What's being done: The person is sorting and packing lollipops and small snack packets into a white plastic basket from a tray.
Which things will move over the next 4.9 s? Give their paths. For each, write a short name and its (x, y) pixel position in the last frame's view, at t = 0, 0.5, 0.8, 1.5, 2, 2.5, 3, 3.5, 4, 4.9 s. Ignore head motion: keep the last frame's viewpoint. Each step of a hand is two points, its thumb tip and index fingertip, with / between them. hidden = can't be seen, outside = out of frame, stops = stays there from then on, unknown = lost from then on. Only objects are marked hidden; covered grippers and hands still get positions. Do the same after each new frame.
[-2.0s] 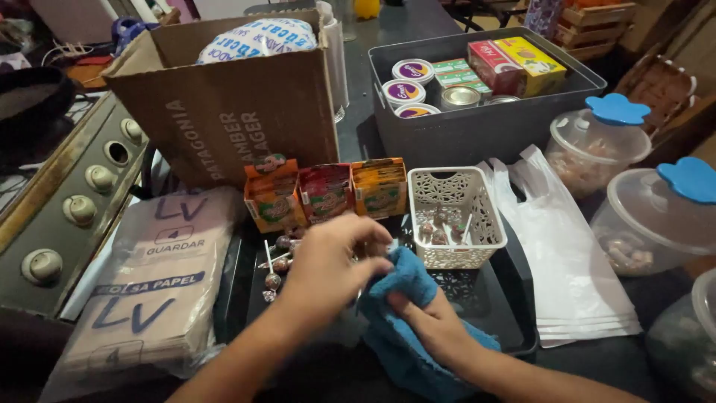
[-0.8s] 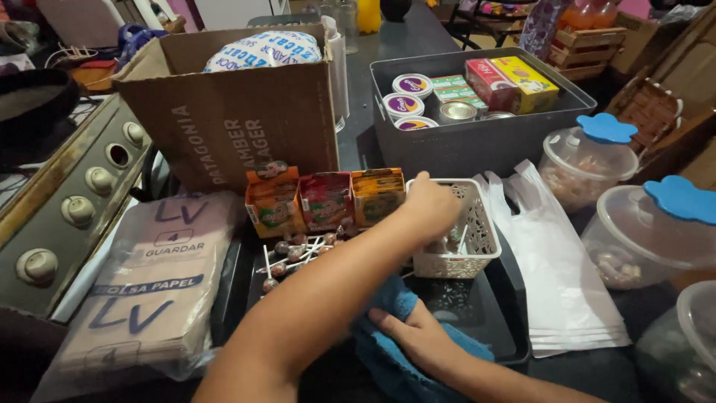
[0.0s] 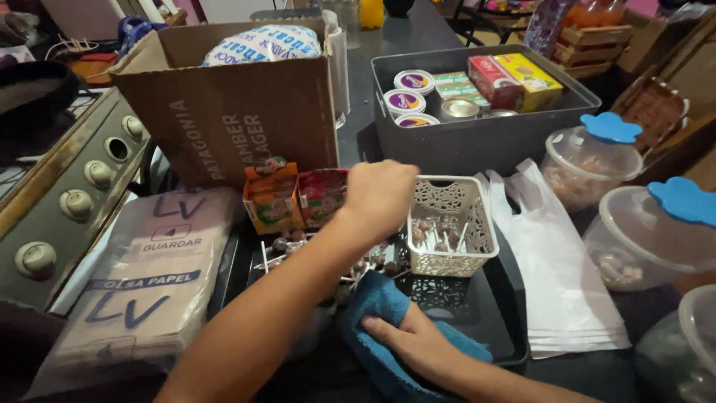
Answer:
blue cloth: (392, 336) (392, 324) (407, 301) (426, 292) (422, 290) (404, 312) (390, 330) (380, 326) (393, 313) (429, 291)
left hand: (395, 189)/(403, 195) (375, 245)/(370, 247) (333, 259)/(370, 246) (393, 290)/(391, 290) (396, 280)/(407, 267) (383, 289)/(394, 257) (429, 191)/(456, 187) (390, 225)/(393, 224) (357, 215)/(360, 202) (397, 295)/(410, 282)
right hand: (365, 318)/(354, 309) (388, 299)/(376, 292) (432, 280)/(426, 266) (430, 286)/(421, 273) (421, 288)/(418, 270) (405, 287)/(396, 274) (365, 319)/(358, 297) (355, 335)/(343, 320) (388, 306)/(375, 293) (406, 303)/(407, 282)

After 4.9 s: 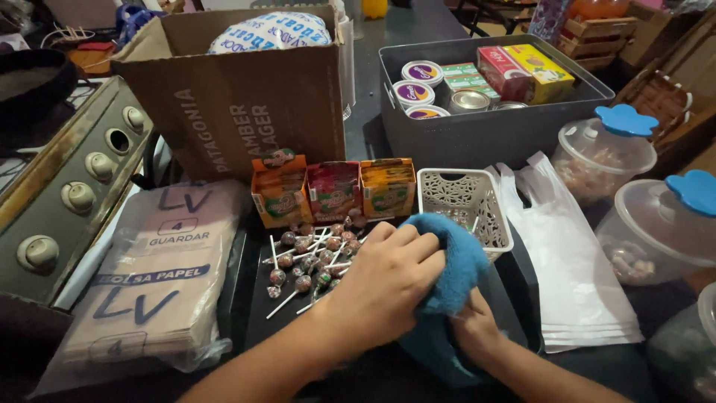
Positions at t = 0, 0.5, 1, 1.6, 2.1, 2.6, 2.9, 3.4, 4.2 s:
blue cloth: (442, 285) (404, 316) (407, 321) (406, 323) (409, 318) (414, 304) (411, 314) (398, 337) (396, 339)
wrapped lollipop: hidden hidden hidden hidden (368, 224) (385, 296) (408, 271) (411, 190) hidden
left hand: (414, 290)/(429, 276) (401, 188)/(404, 162) (438, 188)/(452, 172) (351, 248)/(350, 245) (369, 247)/(376, 236) (385, 299)/(365, 305) (399, 285)/(387, 285) (430, 196)/(408, 185) (366, 245)/(371, 242)
right hand: (419, 297)/(418, 277) (393, 320)/(378, 302) (388, 312)/(375, 307) (400, 295)/(400, 287) (419, 268)/(420, 246) (408, 294)/(404, 275) (415, 287)/(405, 283) (379, 317)/(369, 319) (379, 319)/(363, 306)

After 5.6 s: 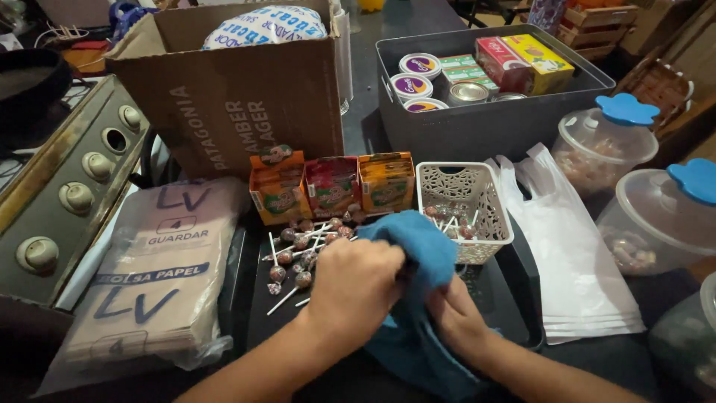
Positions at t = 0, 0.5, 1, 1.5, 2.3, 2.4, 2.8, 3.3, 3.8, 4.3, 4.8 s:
blue cloth: (414, 291) (397, 323) (411, 333) (395, 341) (409, 297) (416, 297) (432, 302) (413, 310) (421, 308) (405, 323) (406, 325)
wrapped lollipop: hidden (384, 198) (469, 228) hidden hidden hidden hidden hidden hidden hidden hidden
wrapped lollipop: hidden hidden hidden (393, 253) (383, 246) (382, 237) (422, 266) (418, 258) (414, 250) hidden hidden
left hand: (397, 280)/(387, 278) (382, 197)/(384, 174) (450, 232)/(471, 229) (396, 260)/(393, 247) (415, 268)/(421, 258) (413, 247)/(407, 249) (415, 282)/(418, 280) (392, 272)/(414, 245) (426, 266)/(429, 240) (465, 164)/(466, 142) (433, 170)/(431, 161)
right hand: (431, 289)/(414, 269) (381, 305)/(365, 308) (392, 324)/(381, 325) (394, 332)/(397, 334) (412, 286)/(403, 276) (424, 285)/(417, 276) (433, 286)/(451, 274) (408, 289)/(401, 234) (419, 270)/(417, 254) (391, 300)/(388, 277) (389, 303)/(378, 283)

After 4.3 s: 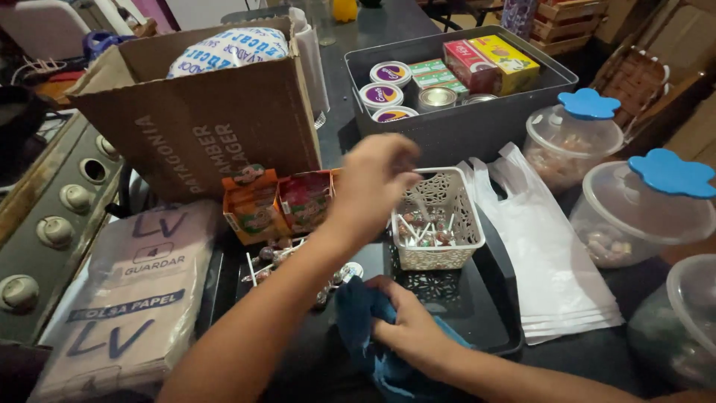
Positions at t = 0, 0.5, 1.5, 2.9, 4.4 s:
blue cloth: (375, 341) (374, 344) (375, 319) (366, 331) (380, 318)
wrapped lollipop: hidden hidden (354, 276) (387, 188) hidden
left hand: (419, 177)/(418, 155) (390, 184)/(388, 175) (357, 285)/(355, 272) (378, 183)/(363, 181) (319, 232)/(317, 230)
right hand: (359, 319)/(357, 294) (355, 323)/(345, 302) (383, 278)/(387, 238) (357, 310)/(355, 310) (399, 269)/(381, 266)

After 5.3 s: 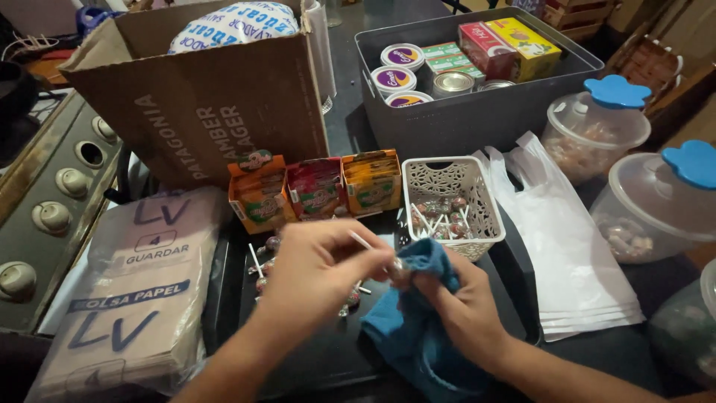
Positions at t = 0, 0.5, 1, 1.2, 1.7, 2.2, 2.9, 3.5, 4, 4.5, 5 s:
blue cloth: (416, 319) (392, 332) (402, 323) (401, 328) (384, 353) (387, 341) (380, 339) (393, 335) (389, 348) (391, 344) (385, 338)
wrapped lollipop: (392, 264) (386, 260) (402, 282) (407, 262) (419, 206) (465, 200) hidden hidden hidden hidden hidden
red wrapped lollipop: hidden hidden hidden hidden hidden hidden hidden (395, 274) (387, 289) hidden hidden
left hand: (397, 254)/(395, 258) (384, 275)/(401, 278) (391, 281)/(378, 285) (379, 279)/(378, 289) (420, 234)/(426, 210) (460, 190)/(463, 187) (297, 237)/(305, 228) (381, 295)/(386, 285) (391, 297)/(378, 304) (377, 286)/(393, 273) (414, 183)/(418, 186)
right hand: (417, 274)/(402, 274) (388, 311)/(403, 237) (411, 279)/(394, 262) (397, 298)/(390, 239) (369, 330)/(384, 346) (366, 338)/(378, 323) (372, 292)/(368, 285) (406, 257)/(402, 269) (397, 283)/(381, 249) (388, 285)/(395, 305) (379, 292)/(393, 315)

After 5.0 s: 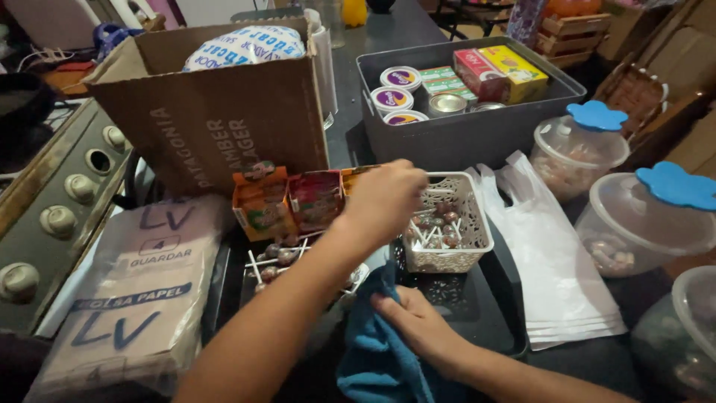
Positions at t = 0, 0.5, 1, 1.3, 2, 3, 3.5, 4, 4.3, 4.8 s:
blue cloth: (378, 341) (379, 348) (378, 344) (390, 342) (396, 332) (387, 359) (382, 347) (385, 332) (372, 352) (388, 339)
wrapped lollipop: hidden hidden (349, 203) (401, 262) (400, 271) (456, 223) hidden hidden hidden hidden
wrapped lollipop: hidden hidden hidden hidden hidden hidden hidden (328, 227) (380, 254) (390, 287)
left hand: (408, 195)/(413, 198) (354, 202)/(353, 204) (345, 220)/(338, 213) (400, 289)/(391, 285) (406, 308)/(391, 307) (455, 226)/(435, 225) (340, 238)/(333, 240) (323, 244)/(315, 240) (394, 297)/(402, 278) (388, 296)/(375, 299)
right hand: (374, 297)/(387, 320) (372, 301)/(387, 318) (392, 280)/(383, 296) (410, 282)/(396, 243) (410, 271)/(397, 258) (368, 316)/(353, 289) (375, 302)/(367, 299) (396, 270)/(389, 265) (377, 312)/(377, 255) (397, 295)/(387, 284)

